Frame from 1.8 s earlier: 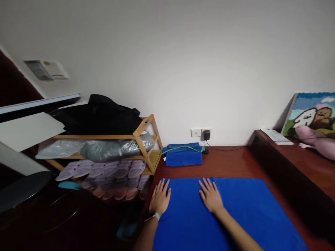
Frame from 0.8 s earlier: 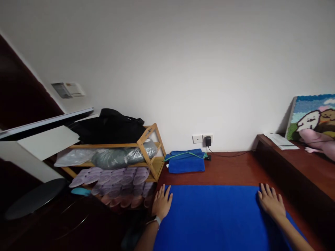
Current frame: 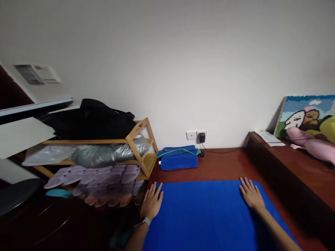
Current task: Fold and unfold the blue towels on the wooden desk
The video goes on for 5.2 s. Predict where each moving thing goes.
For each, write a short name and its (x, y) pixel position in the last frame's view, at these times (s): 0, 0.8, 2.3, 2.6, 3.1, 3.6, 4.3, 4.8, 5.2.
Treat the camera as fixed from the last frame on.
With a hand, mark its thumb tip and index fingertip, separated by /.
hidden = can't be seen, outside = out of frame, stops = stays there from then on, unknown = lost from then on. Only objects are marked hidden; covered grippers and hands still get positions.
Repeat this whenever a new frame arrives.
left hand: (161, 192)/(161, 183) (161, 192)/(161, 183) (166, 224)/(166, 208) (165, 222)/(166, 207) (156, 228)/(156, 212) (153, 226)/(153, 211) (163, 195)/(161, 186) stops
right hand: (240, 188)/(241, 179) (191, 194)/(191, 182) (177, 225)/(180, 207) (231, 220)/(232, 204) (268, 228)/(266, 213) (272, 233)/(266, 212) (188, 196)/(191, 184) (246, 190)/(249, 181) (249, 189)/(252, 181)

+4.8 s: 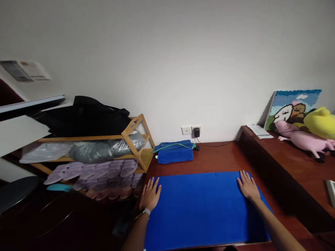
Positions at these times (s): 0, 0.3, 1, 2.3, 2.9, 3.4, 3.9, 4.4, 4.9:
right hand: (236, 179)/(240, 171) (239, 178)/(242, 171) (208, 181)/(209, 172) (238, 180)/(240, 171) (207, 185)/(212, 173) (245, 181)/(248, 172) (206, 204)/(208, 187) (253, 201)/(256, 188) (202, 217)/(203, 197)

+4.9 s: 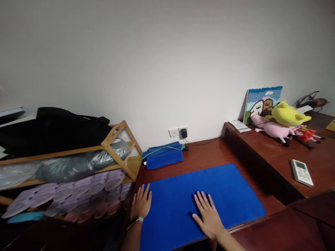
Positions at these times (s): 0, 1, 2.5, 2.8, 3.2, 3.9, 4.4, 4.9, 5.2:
blue towel: (197, 204) (197, 204) (197, 204) (194, 206) (185, 214) (169, 216) (171, 211) (171, 221) (173, 216)
right hand: (195, 215)/(195, 195) (235, 168)/(232, 165) (234, 168)/(230, 165) (232, 162)/(231, 164) (214, 161)/(212, 159) (143, 183)/(140, 184) (142, 192)/(138, 195) (159, 186)/(155, 186) (194, 169)/(189, 167)

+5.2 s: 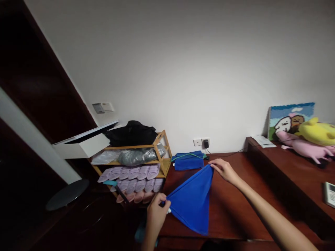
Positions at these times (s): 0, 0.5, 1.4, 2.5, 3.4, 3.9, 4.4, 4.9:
blue towel: (194, 199) (208, 197) (222, 211) (218, 208) (212, 204) stops
left hand: (166, 200)/(164, 203) (175, 175)/(171, 177) (185, 186)/(191, 189) (190, 188)/(194, 189) (182, 209)/(184, 213) (188, 223)/(192, 220) (209, 219)/(210, 205) (210, 220)/(211, 206)
right hand: (211, 165)/(208, 164) (244, 171)/(240, 168) (270, 191)/(261, 191) (226, 178)/(221, 178) (226, 204)/(229, 195) (231, 201)/(231, 191) (236, 215)/(235, 204) (226, 185)/(227, 178)

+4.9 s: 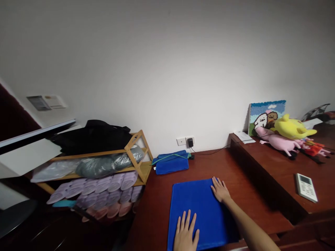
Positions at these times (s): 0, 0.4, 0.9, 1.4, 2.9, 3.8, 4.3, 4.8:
left hand: (195, 229)/(196, 212) (198, 217)/(198, 205) (201, 190)/(201, 182) (180, 188)/(176, 181) (180, 187)/(177, 179) (209, 189)/(205, 180) (180, 188)/(175, 181) (211, 188)/(207, 177)

